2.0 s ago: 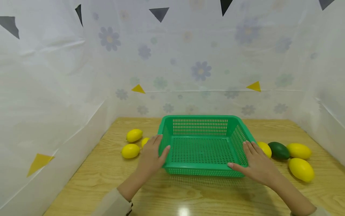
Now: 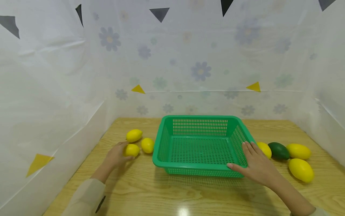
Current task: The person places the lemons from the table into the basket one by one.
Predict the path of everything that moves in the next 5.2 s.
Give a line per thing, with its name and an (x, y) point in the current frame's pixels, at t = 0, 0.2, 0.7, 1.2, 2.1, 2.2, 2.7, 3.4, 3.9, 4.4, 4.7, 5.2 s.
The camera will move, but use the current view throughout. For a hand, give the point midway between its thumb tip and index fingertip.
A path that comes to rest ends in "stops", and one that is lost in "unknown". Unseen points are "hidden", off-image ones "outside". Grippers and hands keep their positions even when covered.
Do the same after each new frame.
yellow lemon: (131, 151) (131, 150) (131, 150) (131, 150) (132, 144) (133, 144) (138, 140) (143, 139) (145, 137) (147, 134) (149, 133) (158, 131)
left hand: (132, 150) (132, 150) (132, 151) (132, 150) (133, 146) (134, 145) (139, 141) (144, 140) (146, 138) (148, 135) (151, 133) (159, 132)

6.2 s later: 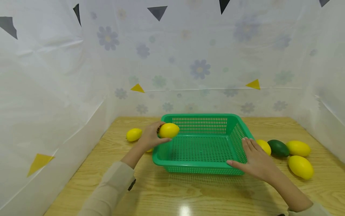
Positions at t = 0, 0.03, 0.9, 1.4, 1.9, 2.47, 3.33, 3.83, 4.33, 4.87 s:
yellow lemon: (169, 131) (169, 131) (178, 138) (180, 144) (182, 148) (182, 153) (182, 156) stops
left hand: (170, 132) (171, 132) (179, 139) (182, 145) (184, 150) (183, 154) (182, 158) (185, 153) (184, 145) (176, 138)

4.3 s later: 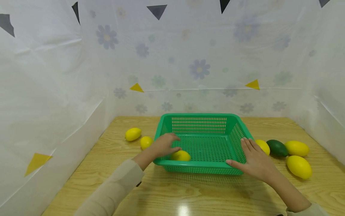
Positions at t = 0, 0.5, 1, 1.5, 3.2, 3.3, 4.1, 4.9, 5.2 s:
left hand: (183, 145) (175, 138) (169, 134) (162, 131) (146, 140) (146, 141) (149, 146) stops

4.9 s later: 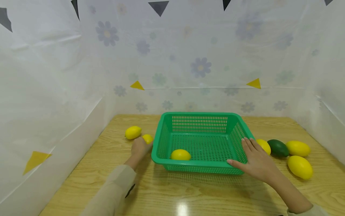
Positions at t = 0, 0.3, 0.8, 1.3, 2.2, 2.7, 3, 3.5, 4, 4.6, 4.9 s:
yellow lemon: (147, 141) (147, 141) (147, 141) (148, 140) (148, 136) (147, 134) (146, 130) (147, 125) (148, 123) (154, 122) (157, 122)
left hand: (150, 144) (150, 143) (150, 144) (151, 144) (150, 139) (149, 136) (149, 132) (149, 127) (152, 125) (158, 122) (161, 122)

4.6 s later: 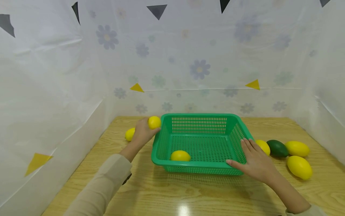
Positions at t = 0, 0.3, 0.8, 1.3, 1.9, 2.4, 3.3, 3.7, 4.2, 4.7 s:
yellow lemon: (154, 123) (157, 123) (162, 123) (168, 125) (174, 129) (177, 134) (178, 140) (177, 142) stops
left hand: (157, 124) (161, 124) (166, 125) (171, 128) (176, 131) (179, 136) (180, 144) stops

